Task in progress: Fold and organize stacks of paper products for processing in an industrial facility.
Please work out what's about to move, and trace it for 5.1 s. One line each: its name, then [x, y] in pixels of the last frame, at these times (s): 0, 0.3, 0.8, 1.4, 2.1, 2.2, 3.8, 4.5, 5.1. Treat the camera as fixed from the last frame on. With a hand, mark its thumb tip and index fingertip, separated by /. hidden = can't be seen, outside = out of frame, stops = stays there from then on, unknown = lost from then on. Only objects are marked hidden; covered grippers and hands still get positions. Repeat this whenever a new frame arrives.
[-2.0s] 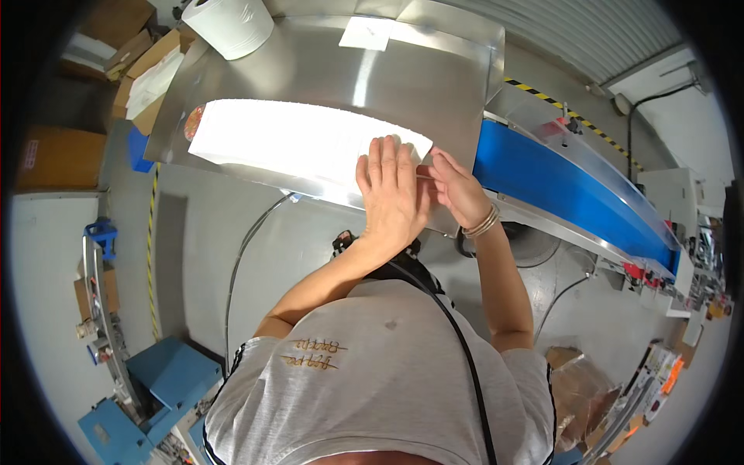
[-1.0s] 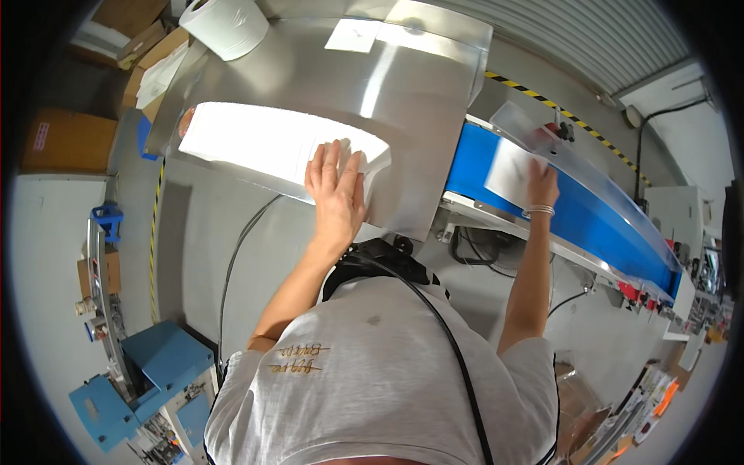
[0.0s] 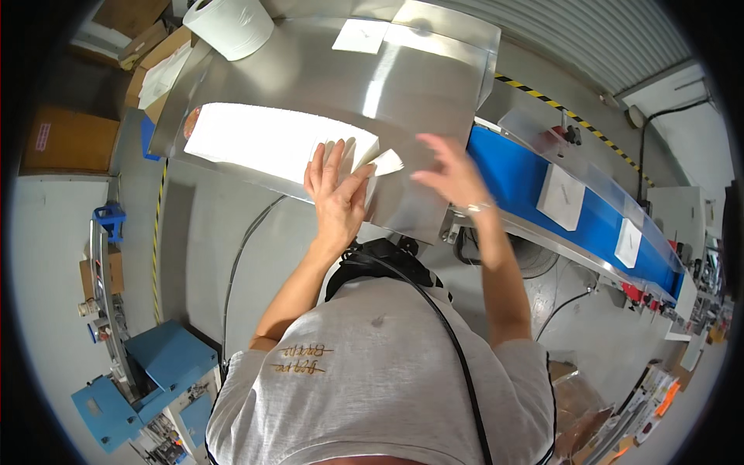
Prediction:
long row of folded white napkins: [277, 142] [275, 140] [274, 138] [266, 138] [262, 138] [260, 139] [256, 135] [249, 137] [249, 135]
small white napkin bundle: [386, 163] [469, 164] [643, 261] [643, 261] [643, 261] [643, 261] hidden hidden hidden
small white napkin bundle: hidden hidden [380, 162] [596, 221] [596, 221] [596, 221] hidden hidden hidden
small white napkin bundle: hidden hidden hidden [365, 148] [520, 170] [520, 170] [520, 170] hidden hidden
small white napkin bundle: hidden hidden hidden hidden [327, 154] [328, 156] [623, 262] stops
small white napkin bundle: hidden hidden hidden hidden hidden hidden [489, 158] [631, 265] [631, 265]
small white napkin bundle: hidden hidden hidden hidden hidden hidden hidden [434, 153] [588, 223]
left hand: [362, 182]/[368, 166] [349, 177]/[347, 154] [356, 180]/[358, 161] [342, 175]/[348, 158] [332, 173]/[338, 158] [332, 174]/[338, 159] [318, 160]/[321, 140] [306, 160]/[302, 139] [315, 162]/[310, 140]
right hand: [418, 176]/[421, 143] [485, 151]/[490, 154] [392, 168]/[393, 138] [492, 159]/[510, 142] [470, 155]/[486, 137] [439, 158]/[450, 132] [522, 158]/[523, 159] [470, 148]/[479, 148] [359, 147]/[359, 128]

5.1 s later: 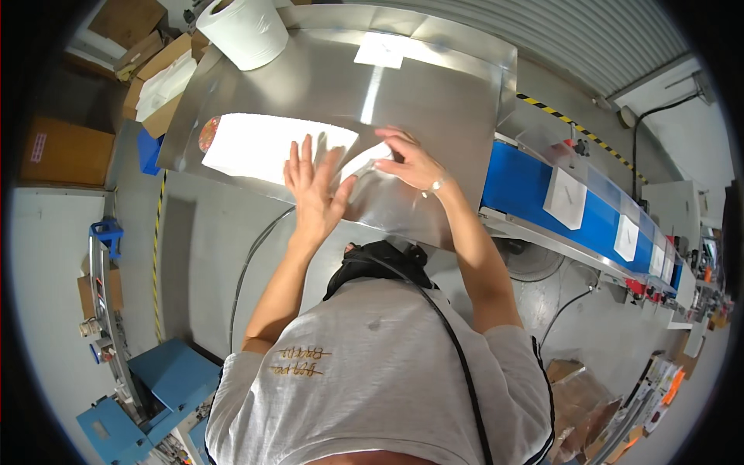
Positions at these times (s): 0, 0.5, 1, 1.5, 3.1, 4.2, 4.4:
long row of folded white napkins: [274, 149] [274, 147] [267, 146] [266, 146] [257, 146] [248, 144] [247, 145]
small white napkin bundle: [366, 160] [543, 186] [568, 201] [568, 201] hidden hidden hidden
small white napkin bundle: hidden hidden [356, 167] [532, 183] [660, 263] hidden hidden
small white napkin bundle: hidden hidden hidden hidden [467, 163] [603, 226] [603, 226]
left hand: [344, 177]/[340, 156] [331, 174]/[334, 156] [334, 174]/[327, 151] [320, 172]/[325, 155] [298, 164]/[298, 146] [297, 169]/[299, 154] [299, 169]/[302, 156]
right hand: [385, 161]/[383, 143] [511, 165]/[532, 155] [378, 161]/[379, 145] [511, 164]/[534, 155] [492, 171]/[493, 160] [479, 156]/[501, 139] [366, 159]/[366, 128]

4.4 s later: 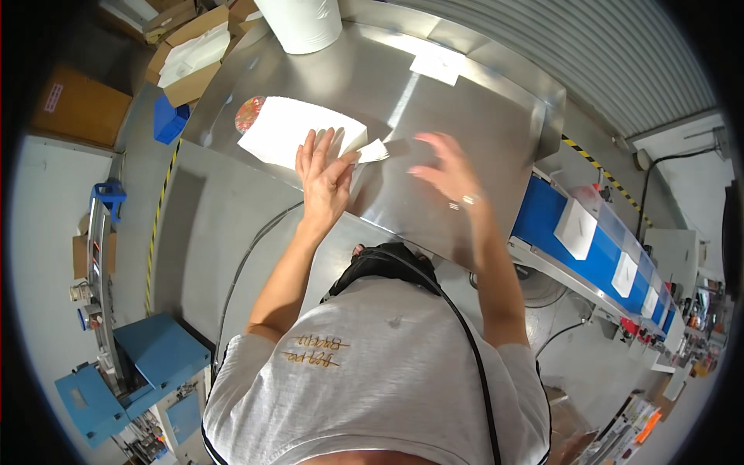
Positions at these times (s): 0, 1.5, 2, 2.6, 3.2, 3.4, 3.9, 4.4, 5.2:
long row of folded white napkins: [298, 133] [294, 133] [296, 123] [297, 126] [305, 136] [363, 161] [434, 186] [434, 185] [443, 185]
can with red patterned lid: [249, 115] [249, 115] [249, 115] [249, 115] [266, 115] [311, 134] [395, 157] stops
small white napkin bundle: [373, 151] [644, 290] [644, 290] hidden hidden hidden hidden hidden hidden
small white napkin bundle: hidden [521, 193] [597, 244] [597, 244] [597, 244] [597, 244] [597, 244] hidden hidden
small white napkin bundle: hidden hidden [345, 134] [551, 207] [624, 257] [624, 257] [624, 257] [624, 257] hidden
small white napkin bundle: hidden hidden hidden hidden hidden hidden hidden [505, 213] [570, 230]
left hand: [348, 167]/[355, 155] [327, 153]/[330, 134] [337, 154]/[334, 133] [316, 152]/[314, 130] [256, 108]/[266, 107] [302, 124]/[310, 122] [478, 240]/[481, 207] [458, 234]/[477, 216] [452, 217]/[463, 197]
right hand: [415, 170]/[420, 139] [542, 195]/[548, 192] [366, 151]/[367, 126] [547, 188]/[569, 191] [343, 150]/[356, 118] [405, 175]/[411, 156] [475, 219]/[485, 190] [485, 221]/[490, 192] [584, 224]/[586, 225]

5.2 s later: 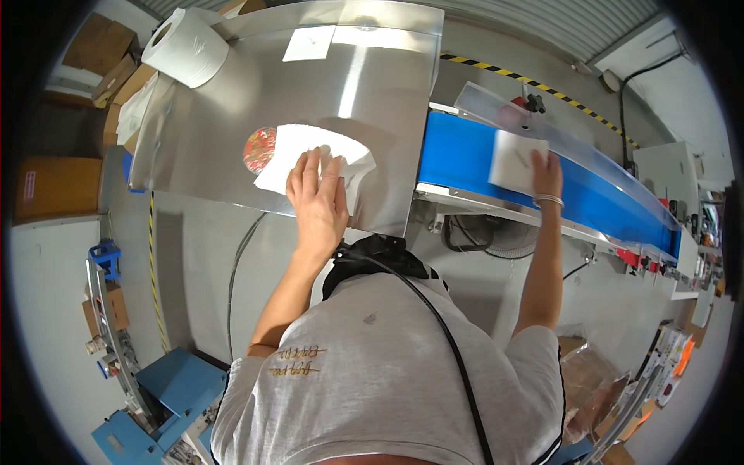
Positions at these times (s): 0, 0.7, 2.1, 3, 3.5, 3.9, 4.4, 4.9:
long row of folded white napkins: [314, 157] [302, 156] [284, 156] [267, 155] [254, 149] [259, 154] [265, 151] [393, 177]
small white napkin bundle: [517, 163] [607, 202] [607, 202] hidden hidden hidden hidden hidden
small white napkin bundle: hidden [482, 156] [638, 223] [638, 223] hidden hidden hidden hidden
small white napkin bundle: hidden hidden [408, 158] [607, 225] [607, 225] [607, 225] [607, 225] hidden
small white napkin bundle: hidden hidden hidden [476, 147] [553, 177] stops
small white napkin bundle: hidden hidden hidden hidden [317, 160] [491, 153] [567, 182] [567, 182]
small white napkin bundle: hidden hidden hidden hidden hidden hidden [299, 162] [662, 254]
left hand: [336, 184]/[338, 161] [328, 183]/[329, 161] [308, 177]/[307, 158] [302, 173]/[301, 154] [304, 171]/[300, 149] [299, 171]/[299, 153] [295, 169]/[281, 146] [347, 183]/[353, 168]
right hand: [533, 152]/[538, 153] [494, 154]/[506, 151] [447, 139]/[455, 139] [490, 137]/[500, 138] [357, 158]/[356, 137] [491, 144]/[514, 135] [378, 141]/[383, 135] [471, 146]/[491, 128]

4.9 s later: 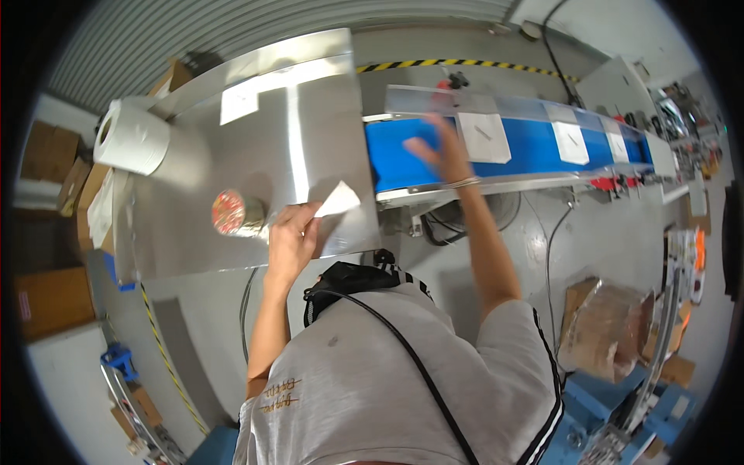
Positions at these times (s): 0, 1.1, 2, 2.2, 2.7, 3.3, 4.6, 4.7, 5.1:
long row of folded white napkins: [338, 200] [473, 145] [574, 138] [574, 138] [574, 138] hidden hidden hidden hidden
can with red patterned lid: [236, 214] [236, 214] [231, 238] [204, 228] [173, 235] stops
left hand: [311, 220]/[312, 205] [384, 178]/[379, 158] [248, 209]/[238, 187] [204, 210]/[192, 193] [207, 197]/[193, 178] [393, 408]/[400, 408] [441, 446]/[450, 445] [442, 451]/[451, 449] [450, 457]/[457, 455]
right hand: [414, 144]/[426, 121] [487, 134]/[487, 135] [426, 251]/[428, 249] [389, 273]/[388, 275] [363, 335]/[361, 336] [337, 391]/[335, 389] [366, 440]/[366, 441] [377, 451]/[375, 451] outside

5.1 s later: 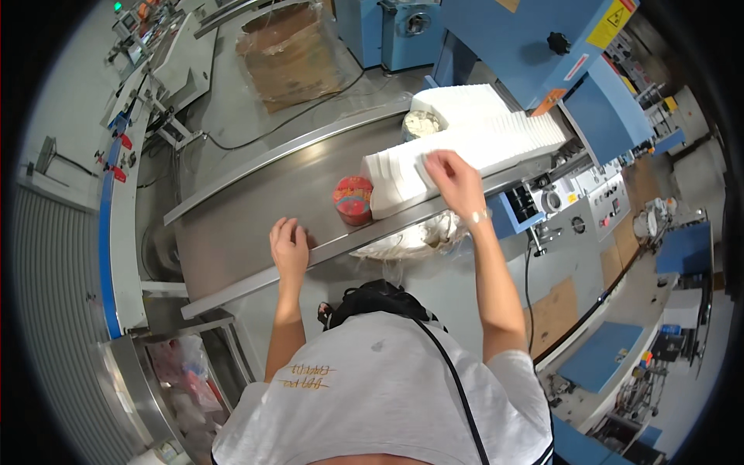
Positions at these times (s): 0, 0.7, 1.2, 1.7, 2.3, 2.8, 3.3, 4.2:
left hand: [299, 229]/[294, 221] [311, 228]/[310, 223] [309, 228]/[309, 225] [316, 226]/[317, 221] [302, 236]/[299, 237] [293, 239]/[291, 240] [297, 239]/[297, 239] [298, 239]/[298, 239]
right hand: [429, 165]/[431, 159] [414, 132]/[420, 119] [356, 205]/[352, 196] [333, 242]/[330, 234] [338, 225]/[339, 214] [314, 224]/[322, 220] [322, 221]/[327, 218] [327, 221]/[329, 213]

